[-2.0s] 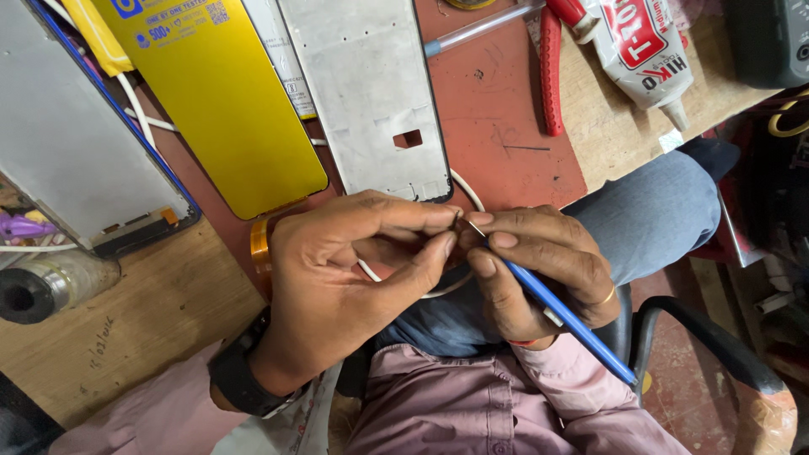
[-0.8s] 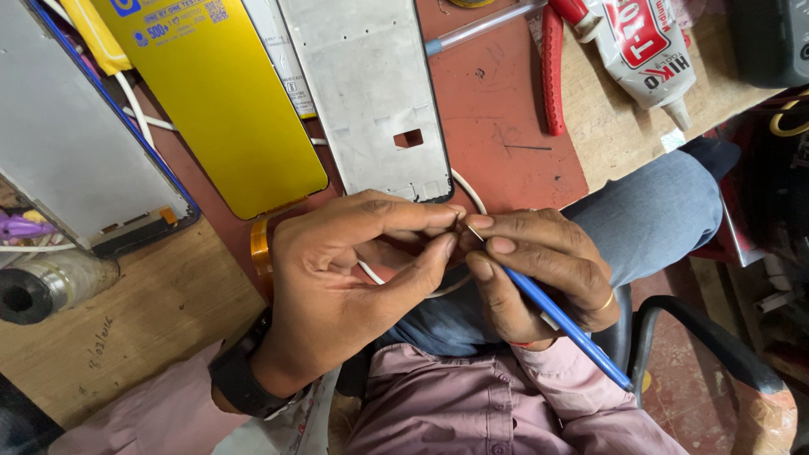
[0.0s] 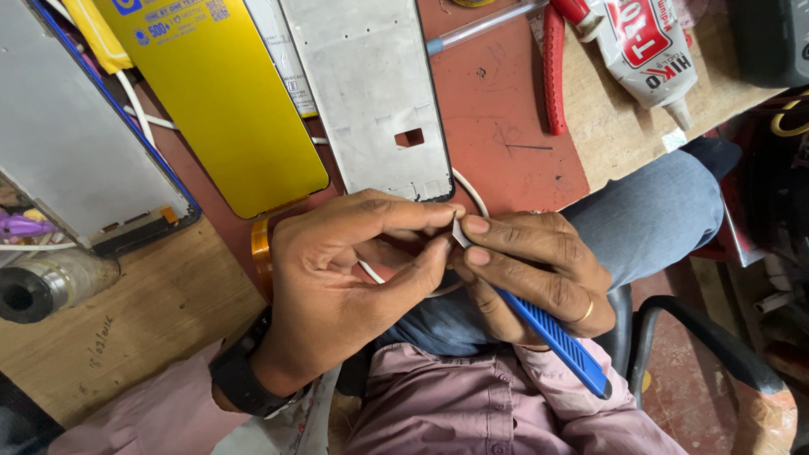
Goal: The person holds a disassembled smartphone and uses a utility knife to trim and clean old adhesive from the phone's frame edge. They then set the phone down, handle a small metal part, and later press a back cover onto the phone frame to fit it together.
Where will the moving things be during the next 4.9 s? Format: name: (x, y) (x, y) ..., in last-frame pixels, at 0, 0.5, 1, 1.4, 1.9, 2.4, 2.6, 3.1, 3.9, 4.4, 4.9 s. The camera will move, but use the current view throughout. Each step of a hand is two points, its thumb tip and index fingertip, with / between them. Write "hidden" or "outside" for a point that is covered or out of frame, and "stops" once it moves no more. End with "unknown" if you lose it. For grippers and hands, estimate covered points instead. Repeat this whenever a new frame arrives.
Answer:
blue utility knife: (536, 316) (601, 310) (591, 45) (589, 72) stops
thin metal needle: (530, 147) (530, 147) (530, 147) (514, 141) (476, 209) (465, 216) stops
tiny black metal strip: (453, 221) (452, 218) (470, 223) (463, 213) (459, 205) stops
left hand: (442, 245)/(450, 205) (445, 241)/(448, 206) (457, 238)/(471, 208) (451, 234)/(460, 200) (449, 225)/(457, 191) (446, 225)/(455, 188) (447, 225)/(457, 189) (446, 224)/(455, 188) (449, 227)/(454, 193) (450, 230)/(457, 194) (452, 223)/(459, 187)
right hand: (463, 262)/(485, 255) (509, 247)/(540, 229) (571, 111)/(615, 81) (530, 158)/(537, 140) (485, 209)/(504, 191) (474, 213)/(495, 200) (472, 211)/(493, 197) (471, 214)/(494, 199) (472, 207)/(494, 200) (475, 208)/(499, 198) (470, 212)/(496, 196)

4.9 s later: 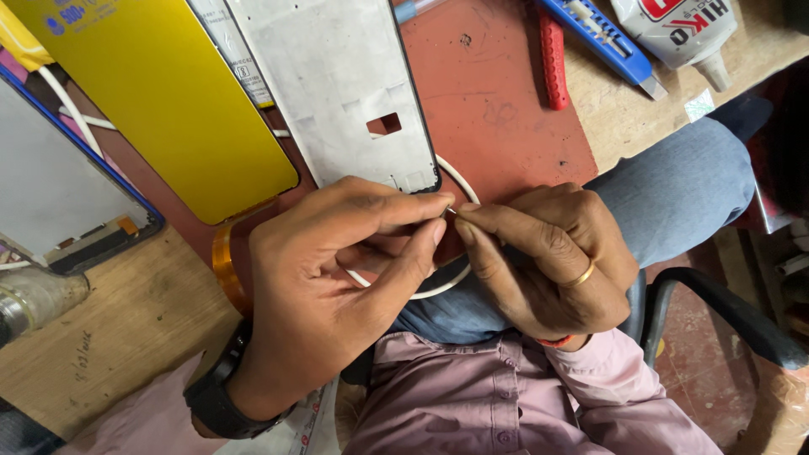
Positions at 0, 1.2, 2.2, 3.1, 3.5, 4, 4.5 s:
thin metal needle: (455, 212) (460, 215) (458, 226) (459, 232) (452, 225) (450, 226) (446, 227)
left hand: (437, 231)/(443, 189) (446, 234)/(449, 189) (441, 234)/(449, 195) (438, 230)/(442, 191) (436, 231)/(434, 189) (435, 232)/(423, 195) (437, 235)/(422, 198)
right hand: (460, 213)/(488, 197) (470, 211)/(493, 204) (469, 231)/(491, 208) (461, 234)/(492, 214) (456, 229)/(486, 213) (460, 233)/(489, 219) (458, 226)/(488, 219)

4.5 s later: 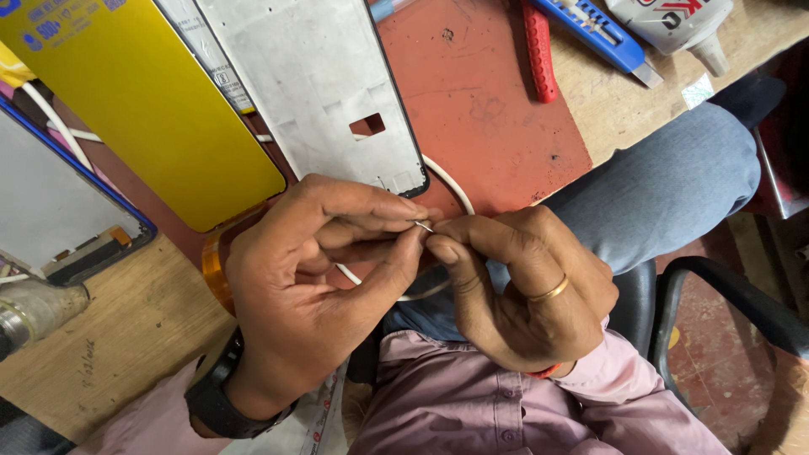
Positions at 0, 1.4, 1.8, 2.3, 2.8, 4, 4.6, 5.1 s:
thin metal needle: (426, 229) (435, 238) (517, 220) (456, 236) (414, 210) (402, 199) (405, 195) (409, 195)
tiny black metal strip: (420, 221) (425, 237) (418, 230) (411, 223) (377, 208) (376, 198) (381, 195) (384, 195)
left hand: (416, 238)/(398, 201) (416, 252)/(418, 215) (419, 252)/(419, 238) (393, 252)/(392, 218) (373, 243)/(364, 217) (367, 238)/(363, 202) (371, 232)/(367, 202) (373, 232)/(368, 205)
right hand: (438, 227)/(466, 220) (450, 241)/(471, 230) (539, 214)/(548, 204) (463, 246)/(474, 218) (424, 223)/(430, 188) (408, 213)/(417, 178) (409, 204)/(424, 175) (416, 202)/(425, 169)

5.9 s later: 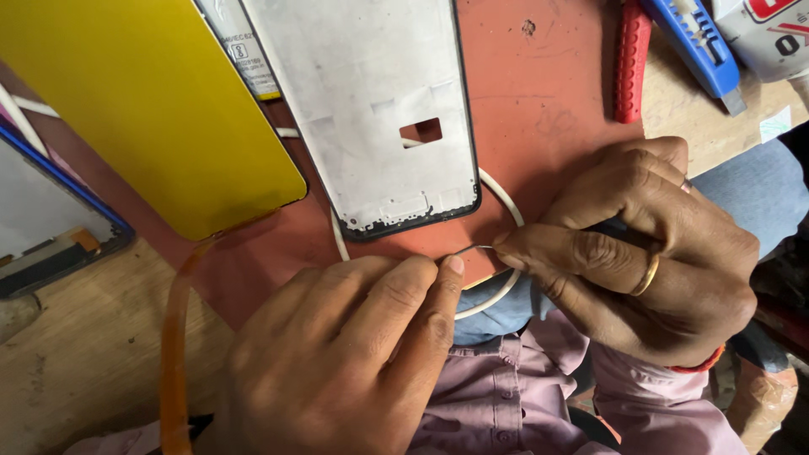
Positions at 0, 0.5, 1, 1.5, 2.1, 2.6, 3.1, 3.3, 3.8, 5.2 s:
thin metal needle: (488, 246) (486, 248) (486, 247) (490, 248) (487, 248) (487, 252) (482, 259) (474, 256) (473, 259) (453, 268)
tiny black metal strip: (463, 250) (466, 249) (469, 246) (470, 248) (472, 249) (466, 254) (446, 261) stops
left hand: (448, 295)/(446, 258) (459, 301)/(456, 255) (451, 289)/(459, 251) (455, 295)/(461, 254) (458, 292)/(461, 252) (453, 299)/(452, 258) (423, 299)/(420, 269) (428, 305)/(420, 272) (431, 298)/(422, 267) (437, 308)/(424, 271)
right hand: (495, 270)/(523, 234) (490, 264)/(517, 229) (491, 270)/(514, 229) (496, 270)/(521, 237) (482, 272)/(512, 238) (490, 263)/(521, 237) (491, 272)/(524, 257) (489, 274)/(511, 253) (483, 268)/(530, 217) (459, 276)/(521, 297)

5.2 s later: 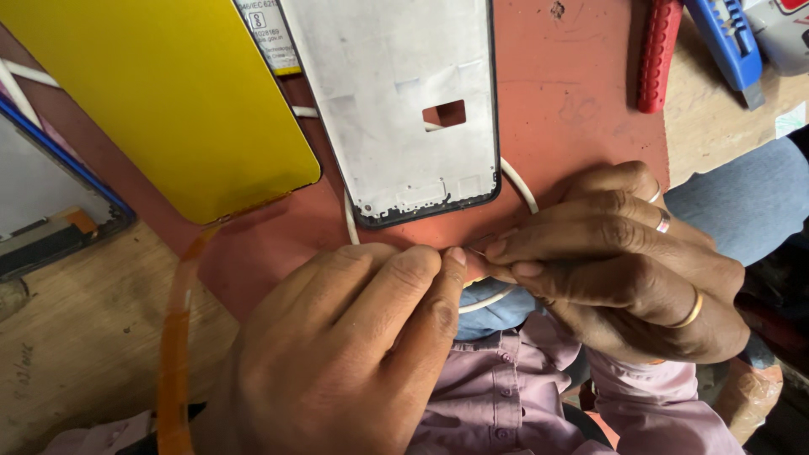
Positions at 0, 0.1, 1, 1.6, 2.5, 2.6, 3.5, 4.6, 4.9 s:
thin metal needle: (482, 254) (482, 255) (498, 250) (483, 262) (554, 238) (533, 239) (494, 248) (471, 256) (480, 256)
left hand: (465, 295)/(453, 256) (466, 296)/(454, 256) (457, 286)/(452, 253) (451, 292)/(452, 252) (453, 282)/(451, 250) (457, 285)/(451, 253) (456, 288)/(447, 256) (447, 277)/(434, 269) (449, 275)/(429, 278)
right hand: (487, 262)/(553, 284) (478, 268)/(538, 288) (474, 271)/(515, 273) (472, 268)/(525, 283) (577, 256)/(630, 267) (551, 262)/(589, 256) (506, 270)/(544, 279) (470, 291)/(486, 296) (482, 286)/(521, 295)

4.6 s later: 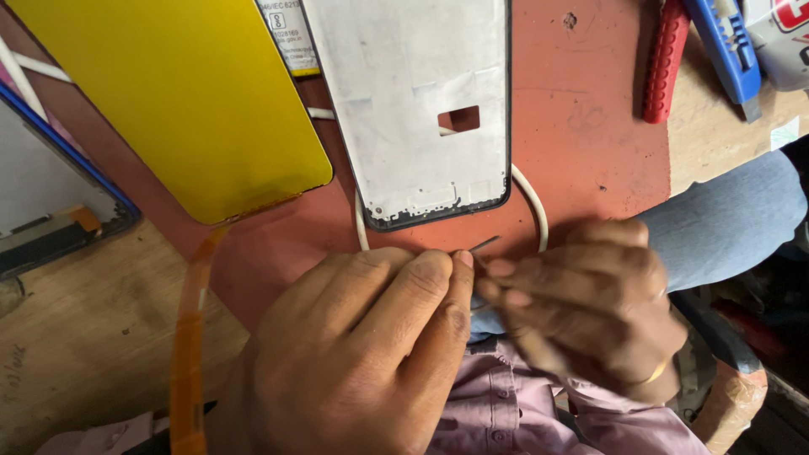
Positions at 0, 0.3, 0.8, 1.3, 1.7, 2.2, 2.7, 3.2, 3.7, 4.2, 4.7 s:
thin metal needle: (482, 262) (490, 262) (486, 260) (497, 253) (497, 261) stops
right hand: (479, 296)/(497, 301) (490, 292)/(533, 301) (493, 291)/(526, 293) (501, 284)/(539, 288) (497, 289)/(548, 297) (496, 284)/(538, 292) (494, 278)/(534, 286) (495, 285)/(535, 284) stops

